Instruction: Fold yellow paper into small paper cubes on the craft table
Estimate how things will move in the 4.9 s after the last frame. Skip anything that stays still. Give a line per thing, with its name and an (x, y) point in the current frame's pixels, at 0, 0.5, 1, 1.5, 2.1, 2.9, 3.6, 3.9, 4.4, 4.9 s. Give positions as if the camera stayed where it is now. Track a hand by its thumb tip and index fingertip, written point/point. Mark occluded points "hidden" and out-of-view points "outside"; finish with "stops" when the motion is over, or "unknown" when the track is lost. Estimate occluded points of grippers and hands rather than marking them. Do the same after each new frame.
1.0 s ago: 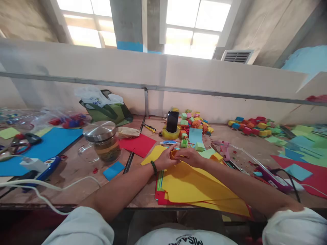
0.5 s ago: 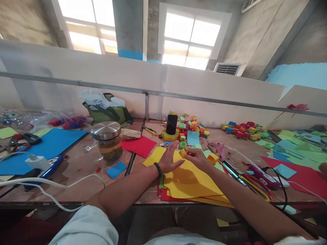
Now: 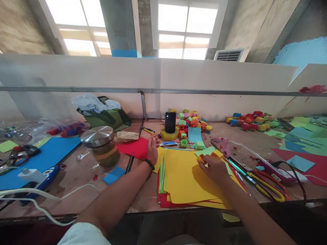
small yellow folded paper cube: (201, 161) (206, 161) (197, 178) (176, 153) (181, 155) (181, 157) (187, 157) stops
light green paper rectangle: (220, 161) (220, 161) (220, 161) (220, 161) (220, 161) (220, 161) (220, 161) (220, 161) (206, 165) (188, 176)
left hand: (154, 136)/(156, 136) (155, 136)/(156, 135) (158, 136)/(157, 135) (167, 143)/(165, 139) (165, 140)/(166, 138) (181, 154)/(182, 149) (159, 136)/(157, 135) (169, 142)/(166, 139) (190, 174)/(193, 160) (183, 184)/(186, 183)
right hand: (199, 159)/(203, 164) (203, 160)/(205, 162) (197, 184)/(202, 186) (181, 157)/(180, 155) (185, 157)/(184, 155) (184, 158)/(184, 157) (192, 152)/(189, 150) (227, 166)/(220, 161) (218, 171)/(213, 172) (198, 183)/(193, 184)

